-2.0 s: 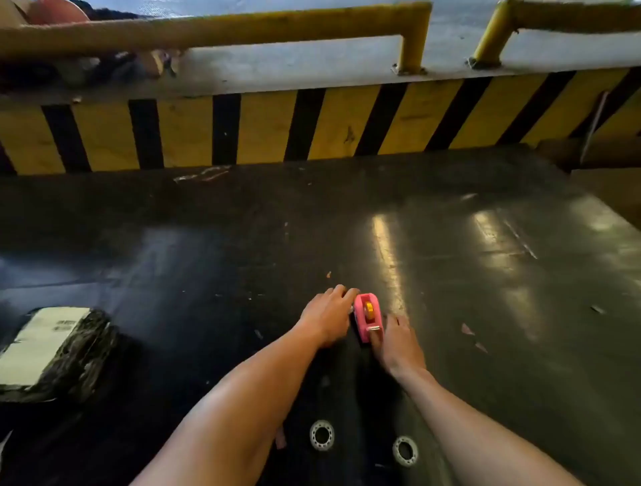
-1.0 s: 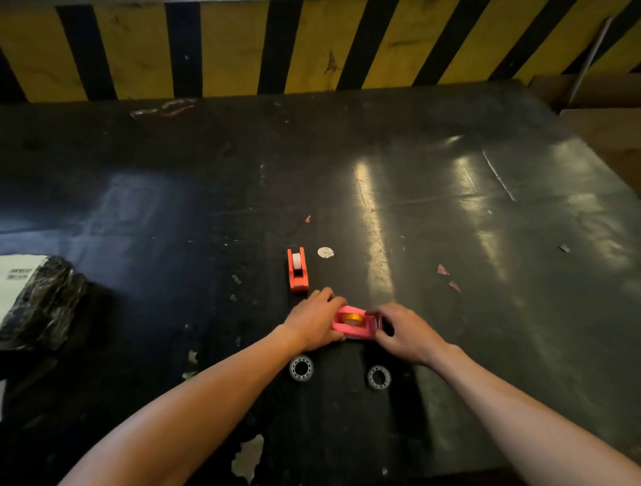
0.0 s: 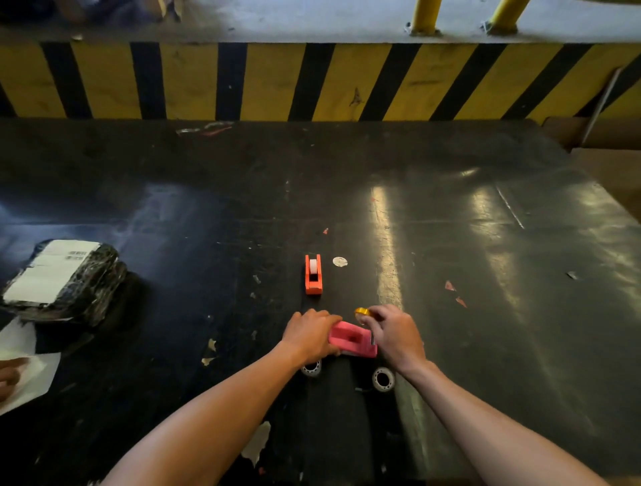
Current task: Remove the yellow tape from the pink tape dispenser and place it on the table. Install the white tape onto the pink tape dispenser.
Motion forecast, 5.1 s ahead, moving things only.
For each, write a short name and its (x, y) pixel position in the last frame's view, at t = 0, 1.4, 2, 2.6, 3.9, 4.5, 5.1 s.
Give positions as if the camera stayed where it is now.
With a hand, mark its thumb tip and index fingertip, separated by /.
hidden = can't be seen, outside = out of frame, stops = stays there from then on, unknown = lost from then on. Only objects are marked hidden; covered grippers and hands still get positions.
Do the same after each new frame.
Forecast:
pink tape dispenser: (353, 340) (355, 361) stops
yellow tape roll: (363, 313) (399, 342) (367, 421) (365, 414) stops
white tape roll: (383, 379) (383, 379) (383, 379) hidden (353, 332) (353, 330) (352, 336)
small clear tape spindle: hidden (327, 351) (333, 359) (336, 365) (345, 333) (353, 335) (352, 341)
left hand: (339, 350)/(340, 314) (329, 358)/(326, 343) (335, 363)/(333, 351) (339, 371)/(338, 356) (344, 339)/(344, 321) (348, 339)/(345, 321) (350, 341)/(345, 328)
right hand: (361, 317)/(365, 312) (396, 349)/(399, 347) (371, 436)/(372, 425) (367, 367)/(387, 361) (357, 340)/(347, 320) (355, 341)/(347, 330) (355, 341)/(352, 335)

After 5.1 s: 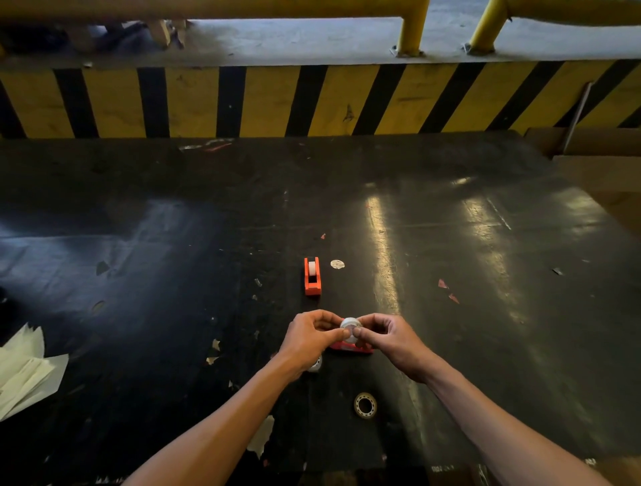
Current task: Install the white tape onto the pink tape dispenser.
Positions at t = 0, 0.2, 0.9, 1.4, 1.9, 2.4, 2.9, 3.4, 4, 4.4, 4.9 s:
pink tape dispenser: (352, 344) (349, 335) (343, 331) (344, 331) (354, 335) (354, 334) (353, 334) (352, 332) (360, 276) (359, 268) (360, 273)
white tape roll: (351, 329) (363, 329) (344, 328) (344, 328) (348, 330) (349, 330) (349, 330) (348, 329) (363, 275) (362, 266) (362, 267)
left hand: (348, 332)/(344, 321) (344, 340)/(339, 315) (341, 341)/(340, 315) (344, 340)/(341, 314) (347, 334)/(349, 320) (345, 334)/(347, 320) (343, 333)/(346, 319) (328, 326)/(322, 302) (270, 346)/(256, 325) (271, 347)/(259, 325) (302, 283)/(300, 268)
right hand: (353, 330)/(350, 326) (363, 333)/(365, 326) (350, 328)/(349, 325) (350, 334)/(348, 329) (372, 330)/(366, 327) (388, 338)/(383, 334) (375, 339)/(375, 337) (357, 350)/(367, 330) (349, 290)/(372, 288) (345, 280)/(373, 279) (313, 269)/(311, 269)

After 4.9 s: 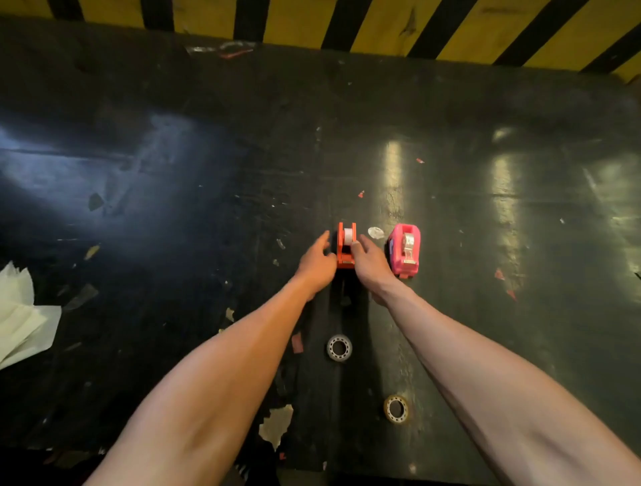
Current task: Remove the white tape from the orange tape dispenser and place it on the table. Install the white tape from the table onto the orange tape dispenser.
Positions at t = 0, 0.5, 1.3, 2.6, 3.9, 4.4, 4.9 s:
orange tape dispenser body: (347, 246) (345, 294) (378, 337) (406, 353) (384, 348) (380, 355) (380, 362)
orange dispenser side cover: (340, 243) (334, 288) (289, 325) (284, 350) (284, 350) (284, 350) (293, 331)
white tape roll: (339, 348) (339, 348) (339, 348) (342, 346) (372, 316) (373, 327) (379, 336)
white tape roll: (348, 236) (345, 279) (371, 318) (317, 387) stops
left hand: (335, 256)/(333, 235) (338, 280)/(335, 282) (294, 333)/(287, 322) (340, 365)/(362, 327) (372, 330)/(371, 322) (371, 339)/(371, 313) (302, 324)/(294, 292)
right hand: (351, 242)/(347, 239) (348, 286)/(350, 282) (375, 334)/(377, 313) (406, 351)/(408, 331) (385, 351)/(388, 321) (384, 356)/(381, 319) (385, 365)/(385, 323)

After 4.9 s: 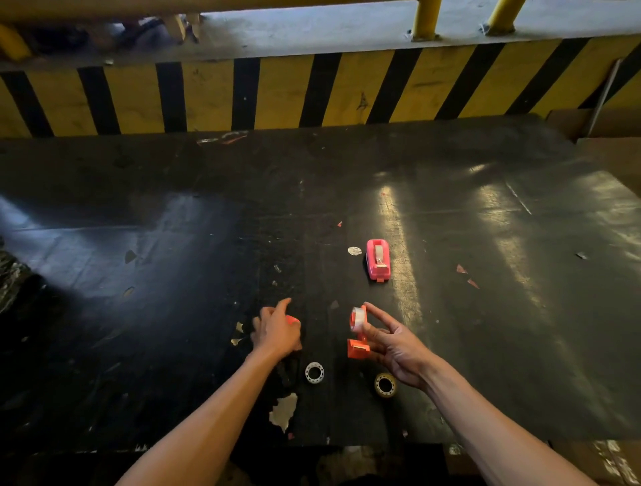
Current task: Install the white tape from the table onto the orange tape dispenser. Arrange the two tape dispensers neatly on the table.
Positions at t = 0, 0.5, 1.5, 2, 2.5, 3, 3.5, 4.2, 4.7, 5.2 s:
orange tape dispenser body: (359, 335) (357, 342) (351, 340) (351, 341) (342, 328) (333, 324) (323, 323) (337, 323) (338, 324) (338, 301)
orange dispenser side cover: (289, 323) (306, 332) (341, 333) (339, 335) (333, 327) (331, 328) (322, 328) (334, 329) (334, 329) (331, 303)
white tape roll: (359, 320) (356, 328) (351, 324) (349, 325) (341, 320) (330, 319) (323, 320) (331, 320) (331, 321) (335, 295)
left hand: (298, 321)/(290, 298) (310, 333)/(314, 332) (345, 332)/(340, 307) (344, 336)/(339, 313) (337, 335)/(325, 311) (328, 336)/(327, 315) (328, 335)/(325, 316) (328, 336)/(326, 314) (325, 336)/(323, 309) (292, 331)/(278, 306)
right hand: (358, 328)/(360, 306) (356, 339)/(359, 312) (353, 334)/(353, 311) (351, 334)/(350, 311) (348, 350)/(344, 322) (342, 319)/(343, 310) (327, 308)/(331, 311) (366, 314)/(366, 319) (367, 331)/(361, 316) (344, 319)/(351, 307)

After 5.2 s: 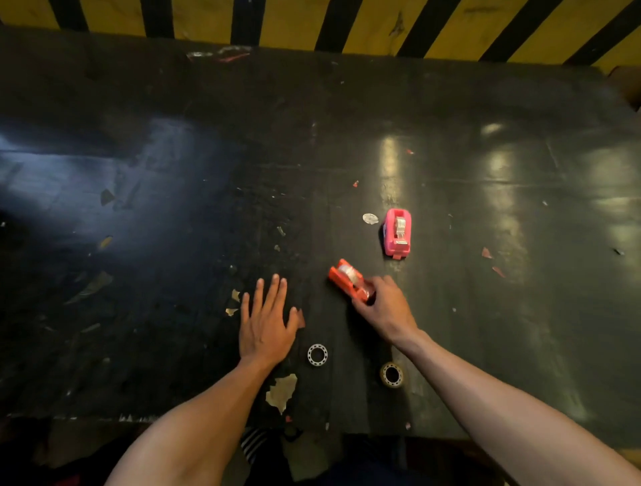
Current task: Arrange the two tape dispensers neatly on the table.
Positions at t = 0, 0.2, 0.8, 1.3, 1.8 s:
orange tape dispenser body: (352, 282) (360, 241) (355, 223) stops
orange dispenser side cover: (343, 284) (352, 240) (349, 220) stops
yellow tape roll: (392, 375) (392, 375) (392, 375) (392, 375) (378, 362)
white tape roll: (349, 275) (360, 235) (357, 216) stops
white tape roll: (317, 355) (317, 355) (317, 355) (317, 355) (305, 327)
left hand: (294, 306)/(280, 276) (292, 304)/(280, 275) (292, 305)/(280, 275) (299, 313)/(294, 290) (307, 336)/(315, 311)
right hand: (354, 299)/(363, 286) (350, 255)/(366, 256) (341, 234)/(368, 235) (367, 312)/(378, 305) (374, 372)/(367, 344)

